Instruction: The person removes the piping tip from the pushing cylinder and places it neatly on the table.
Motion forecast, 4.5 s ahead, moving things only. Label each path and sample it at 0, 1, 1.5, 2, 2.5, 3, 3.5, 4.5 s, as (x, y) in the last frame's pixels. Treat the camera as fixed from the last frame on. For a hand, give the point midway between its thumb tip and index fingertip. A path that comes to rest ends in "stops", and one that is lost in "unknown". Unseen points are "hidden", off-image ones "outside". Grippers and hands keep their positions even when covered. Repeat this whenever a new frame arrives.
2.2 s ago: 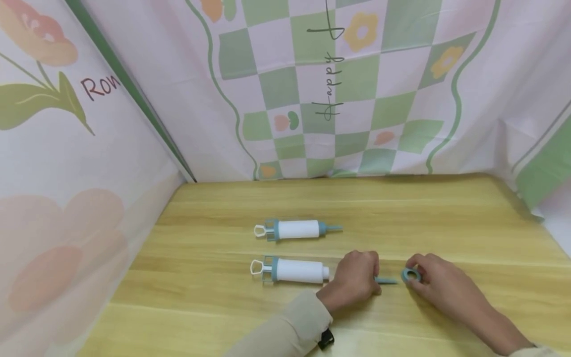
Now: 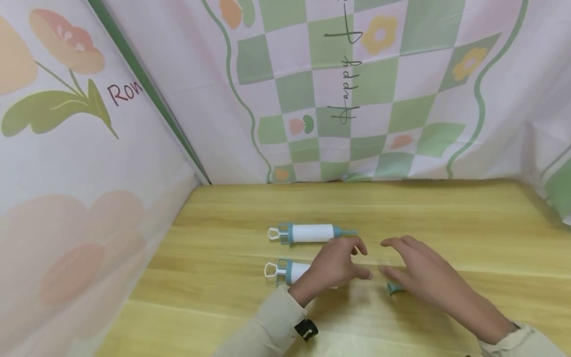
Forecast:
left hand: (380, 266) (331, 239) (313, 234) (297, 230) (291, 229) (298, 232) (301, 233) (302, 235)
right hand: (391, 258) (368, 232) (372, 228) (376, 226) (376, 225) (370, 225) (359, 228) (349, 231)

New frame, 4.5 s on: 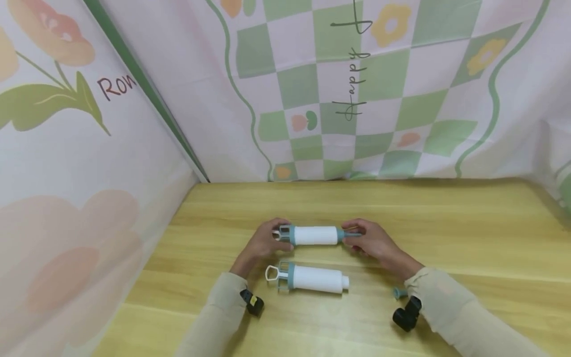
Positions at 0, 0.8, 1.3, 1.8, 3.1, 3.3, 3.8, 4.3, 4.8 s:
white piping cylinder with teal plunger end: (315, 235) (316, 235) (322, 234) (326, 235) (337, 245) stops
long teal piping tip: (352, 235) (355, 234) (364, 234) (369, 237) (388, 250) (391, 249) (391, 249) (392, 249) (387, 248)
teal screw ring: (341, 235) (342, 234) (349, 233) (354, 235) (370, 248) (372, 248) (373, 249) (371, 248) (368, 247)
left hand: (304, 237) (305, 237) (309, 234) (312, 235) (322, 241) stops
right hand: (354, 233) (357, 232) (363, 232) (367, 234) (384, 245) (389, 244) (387, 241) (383, 243) (380, 242)

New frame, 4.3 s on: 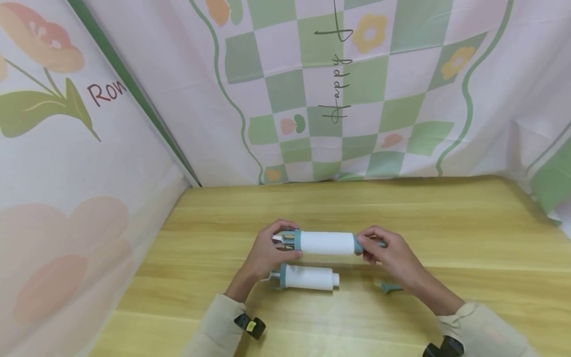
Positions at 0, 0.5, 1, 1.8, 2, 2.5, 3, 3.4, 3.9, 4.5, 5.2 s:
long teal piping tip: (377, 244) (372, 244) (370, 243) (372, 243) (372, 243) (370, 243) (369, 243) (369, 243) (368, 242) stops

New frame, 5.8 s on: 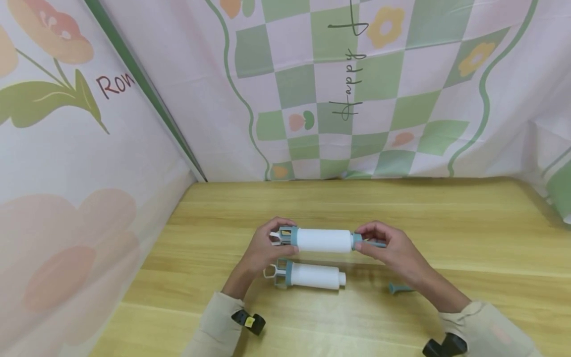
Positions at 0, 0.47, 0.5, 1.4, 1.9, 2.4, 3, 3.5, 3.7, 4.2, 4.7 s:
white piping cylinder with teal plunger end: (323, 240) (322, 241) (322, 241) (322, 241) (322, 242) (322, 242) (320, 241) (319, 231) (320, 232) (319, 227) (318, 224)
teal screw ring: (357, 241) (357, 242) (357, 242) (357, 242) (357, 244) (356, 244) (358, 242) (365, 240) (367, 240) (372, 241) (371, 244)
left hand: (309, 237) (308, 238) (308, 238) (308, 237) (308, 238) (308, 238) (306, 237) (305, 234) (306, 233) (307, 229) (306, 225)
right hand: (367, 240) (368, 241) (368, 241) (371, 232) (371, 236) (369, 238) (368, 242) (376, 238) (378, 237) (384, 239) (385, 241)

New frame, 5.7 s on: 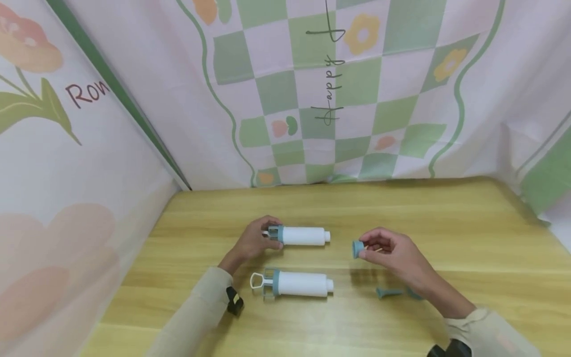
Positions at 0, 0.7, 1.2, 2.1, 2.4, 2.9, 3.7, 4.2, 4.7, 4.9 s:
long teal piping tip: (370, 249) (368, 251) (369, 251) (370, 249) (370, 249) (370, 249) (366, 252) (362, 254) stops
left hand: (294, 237) (293, 230) (284, 223) (301, 229) (314, 236) (328, 241) (354, 252) (361, 256) (362, 255) (357, 252)

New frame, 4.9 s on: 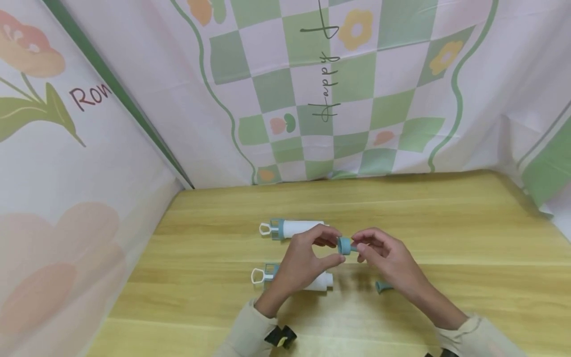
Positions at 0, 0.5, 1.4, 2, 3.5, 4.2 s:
long teal piping tip: (356, 247) (354, 247) (354, 250) (348, 250) (339, 248) (342, 244)

